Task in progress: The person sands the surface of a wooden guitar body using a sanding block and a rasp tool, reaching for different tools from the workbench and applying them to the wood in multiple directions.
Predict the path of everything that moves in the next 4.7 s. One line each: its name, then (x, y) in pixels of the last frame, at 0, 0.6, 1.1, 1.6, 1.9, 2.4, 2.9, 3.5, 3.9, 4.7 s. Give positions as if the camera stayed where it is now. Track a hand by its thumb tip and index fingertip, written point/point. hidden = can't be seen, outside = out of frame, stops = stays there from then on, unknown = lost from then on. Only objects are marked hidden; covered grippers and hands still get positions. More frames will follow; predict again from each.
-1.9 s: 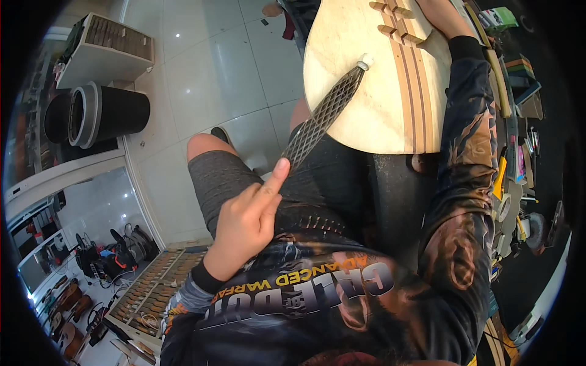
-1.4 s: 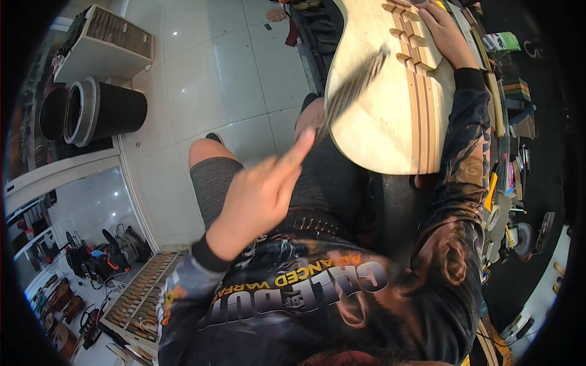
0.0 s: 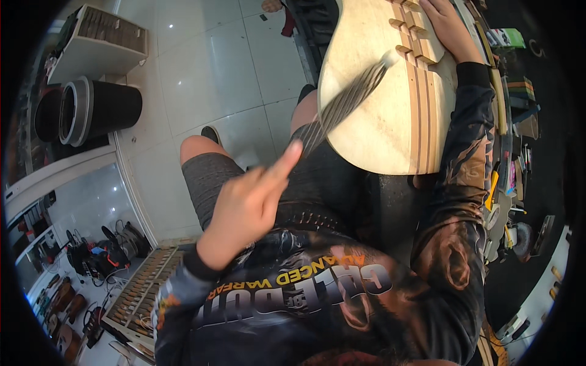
metal lattice saw rasp: (323, 122) (337, 92) (321, 142) (335, 90) (319, 134) (342, 66) (332, 91) (336, 65) (341, 66) (343, 75)
unfinished wooden guitar: (403, 81) (406, 80) (403, 77) (402, 76) (402, 74) (404, 73) (404, 75) (404, 71) (406, 71) (398, 69)
left hand: (283, 183)/(299, 142) (296, 162)/(314, 116) (288, 190)/(304, 151) (293, 162)/(309, 118) (282, 186)/(297, 146) (295, 147)/(312, 101) (289, 165)/(304, 122) (294, 139)/(312, 91) (301, 140)/(316, 93) (301, 151)/(318, 104)

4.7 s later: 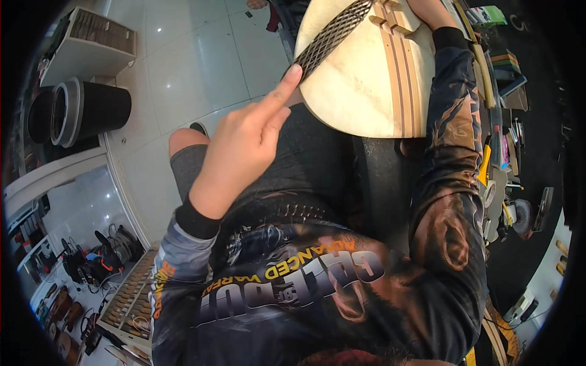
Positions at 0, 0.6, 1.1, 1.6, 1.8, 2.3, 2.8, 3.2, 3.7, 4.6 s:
metal lattice saw rasp: (317, 50) (303, 106) (312, 50) (198, 79) (189, 82) (184, 96) (186, 94) (189, 93) (188, 104) (189, 102)
unfinished wooden guitar: (379, 50) (376, 49) (377, 46) (388, 41) stops
left hand: (280, 129)/(293, 79) (272, 166)/(283, 121) (275, 122)/(285, 75) (206, 110)/(198, 87) (197, 109)/(192, 91) (193, 113)/(188, 99) stops
right hand: outside outside outside (314, 112)/(298, 67) (279, 169)/(259, 150) (295, 150)/(270, 135) (302, 127)/(286, 103) (278, 178)/(256, 166) (162, 248)/(144, 245) (159, 240)/(142, 236)

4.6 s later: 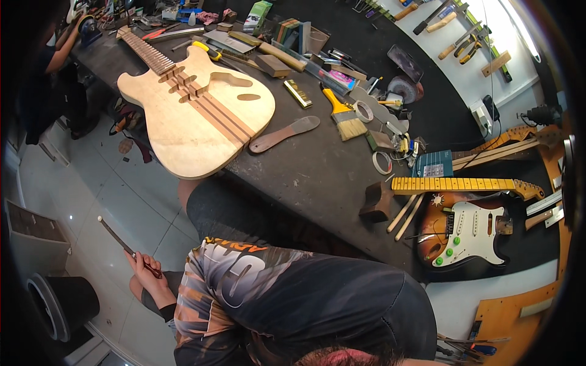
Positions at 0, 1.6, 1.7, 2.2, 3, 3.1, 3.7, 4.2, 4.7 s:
metal lattice saw rasp: (127, 248) (117, 237) (126, 227) (189, 210) (174, 187) (175, 197) (177, 193) (173, 183) (163, 165)
unfinished wooden guitar: (198, 104) (198, 104) (198, 104) (195, 122) (197, 122) (195, 121) (201, 122) stops
left hand: (136, 252)/(125, 247) (132, 260)/(124, 248) (148, 256)/(134, 238) (199, 262)/(183, 232) (186, 240)/(167, 204) (188, 246)/(168, 211) (189, 244)/(170, 210) (187, 238)/(167, 203) (180, 228)/(162, 191)
right hand: (170, 346)/(157, 353) outside (110, 161)/(80, 175) (145, 87)/(139, 80) (149, 80)/(145, 77) (148, 80)/(143, 76) (154, 115)/(134, 124) (155, 115)/(141, 118) (156, 100)/(144, 101)

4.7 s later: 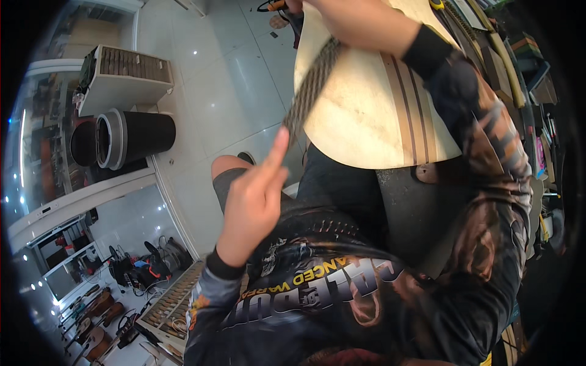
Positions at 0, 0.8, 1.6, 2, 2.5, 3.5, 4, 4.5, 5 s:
metal lattice saw rasp: (302, 105) (317, 133) (313, 120) (317, 115) (310, 76) (299, 140) (283, 141) (268, 128) (306, 109)
left hand: (282, 179)/(285, 134) (286, 193)/(294, 153) (287, 184)/(292, 142) (290, 180)/(295, 138) (282, 156)/(286, 109) (279, 190)/(279, 154) (263, 191)/(255, 151) (241, 171)/(241, 148) (275, 143)/(269, 121)
right hand: (329, 14)/(309, 9) (340, 29)/(325, 28) (339, 23)/(323, 22) (344, 17)/(329, 17) outside (326, 32)/(309, 31) (311, 44)/(303, 44) (323, 70)/(329, 59) (378, 64)/(380, 55)

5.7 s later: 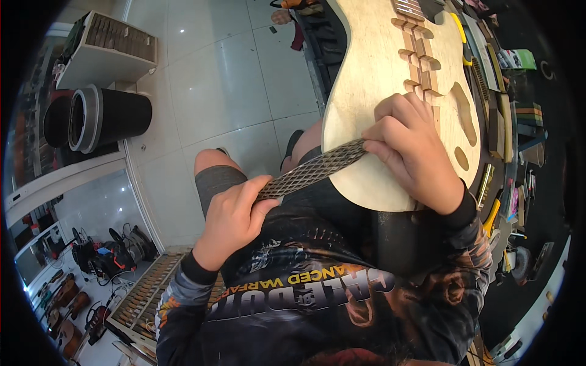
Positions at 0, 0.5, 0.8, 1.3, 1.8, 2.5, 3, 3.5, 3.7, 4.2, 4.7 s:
metal lattice saw rasp: (300, 177) (311, 169) (316, 168) (291, 162) (282, 140) (326, 144) (327, 127) (331, 132) (325, 201) (345, 202) (366, 171)
left hand: (279, 194)/(273, 170) (286, 194)/(277, 171) (290, 188)/(283, 165) (270, 183)/(261, 162) (260, 164)/(255, 146) (288, 176)/(278, 156) (297, 159)/(289, 134) (299, 176)/(293, 147) (298, 224)/(294, 197) (314, 228)/(314, 199) (332, 210)/(333, 182)
right hand: (377, 134)/(387, 129) (383, 129)/(392, 121) (388, 121)/(398, 116) (367, 118)/(376, 116) (363, 96)/(372, 95) (390, 109)/(397, 106) (396, 80)/(402, 76) (402, 84)/(408, 80) (388, 142)/(395, 137) (410, 145)/(416, 142) (430, 120)/(435, 119)

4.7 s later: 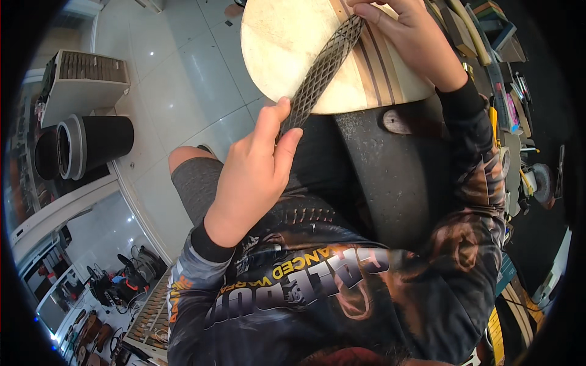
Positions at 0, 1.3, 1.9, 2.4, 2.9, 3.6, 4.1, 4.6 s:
metal lattice saw rasp: (311, 89) (322, 136) (337, 82) (250, 56) (215, 54) (225, 47) (442, 122) (444, 123)
unfinished wooden guitar: (334, 23) (334, 23) (334, 23) (336, 9) (323, 7) outside stops
left hand: (293, 148)/(283, 115) (305, 172)/(297, 146) (325, 129)/(315, 101) (280, 90)/(243, 65) (252, 81)/(214, 62) (257, 81)/(232, 46) (401, 178)/(421, 139) (376, 194)/(391, 177)
right hand: (360, 17)/(367, 16) (373, 43)/(381, 43) (387, 5)/(388, 3) (394, 6)/outside (390, 9)/outside (370, 14)/outside (438, 114)/(438, 124) (442, 145)/(456, 135)

